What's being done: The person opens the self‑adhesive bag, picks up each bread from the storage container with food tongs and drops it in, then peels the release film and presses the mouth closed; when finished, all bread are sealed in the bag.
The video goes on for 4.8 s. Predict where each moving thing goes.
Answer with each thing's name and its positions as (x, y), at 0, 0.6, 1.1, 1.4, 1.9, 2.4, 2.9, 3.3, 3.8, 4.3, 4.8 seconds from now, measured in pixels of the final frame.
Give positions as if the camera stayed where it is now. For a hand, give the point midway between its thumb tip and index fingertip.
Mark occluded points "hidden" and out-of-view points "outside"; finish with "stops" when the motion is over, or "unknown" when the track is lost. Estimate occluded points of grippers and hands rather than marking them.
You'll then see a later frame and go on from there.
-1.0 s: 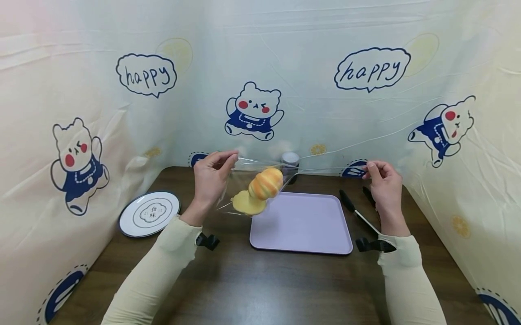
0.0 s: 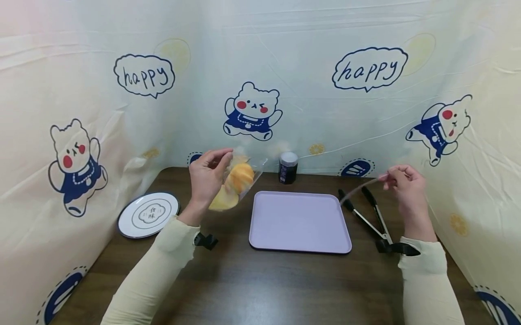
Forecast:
clear plastic bag with bread: (234, 181) (239, 186) (244, 190) (240, 187) (246, 191) (255, 191) (258, 194) (260, 194) (271, 193) (280, 189) (282, 189)
clear release film strip: (361, 186) (381, 236) (375, 244) (370, 238) (370, 238) (370, 238) (370, 238) (370, 238) hidden hidden hidden
left hand: (224, 152) (227, 154) (227, 154) (226, 154) (232, 156) (241, 157) (247, 160) (248, 161) (242, 164) stops
right hand: (381, 169) (373, 209) (365, 215) (367, 213) (354, 198) (324, 189) (292, 188) (284, 187) (297, 178) (302, 173) (307, 170)

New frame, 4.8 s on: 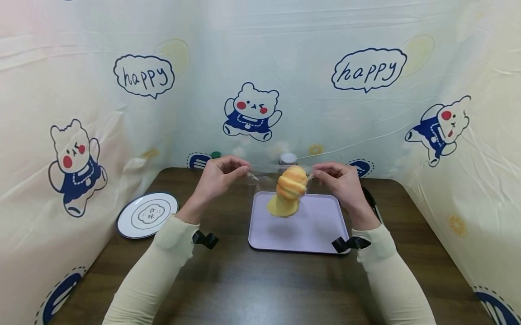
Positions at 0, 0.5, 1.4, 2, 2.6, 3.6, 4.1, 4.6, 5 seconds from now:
clear plastic bag with bread: (282, 190) (282, 191) (281, 193) (283, 191) (281, 192) (286, 199) (287, 196) (291, 193) (292, 193)
left hand: (241, 168) (239, 171) (242, 173) (242, 175) (242, 173) (270, 187) (267, 188) (256, 187) (252, 183)
right hand: (306, 171) (307, 171) (307, 181) (306, 176) (304, 175) (296, 179) (301, 176) (306, 173) (310, 172)

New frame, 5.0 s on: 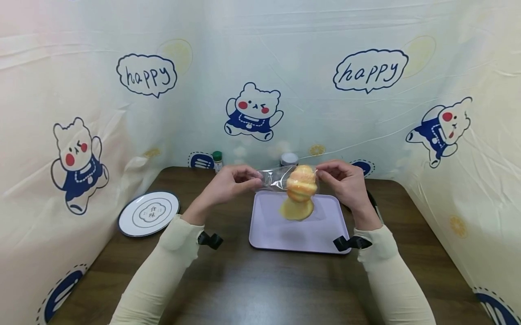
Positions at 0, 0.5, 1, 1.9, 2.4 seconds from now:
clear plastic bag with bread: (293, 192) (281, 193) (265, 194) (231, 208) (228, 212)
left hand: (254, 183) (247, 173) (241, 168) (210, 175) (204, 186)
right hand: (312, 171) (305, 175) (293, 181) (301, 184) (303, 184)

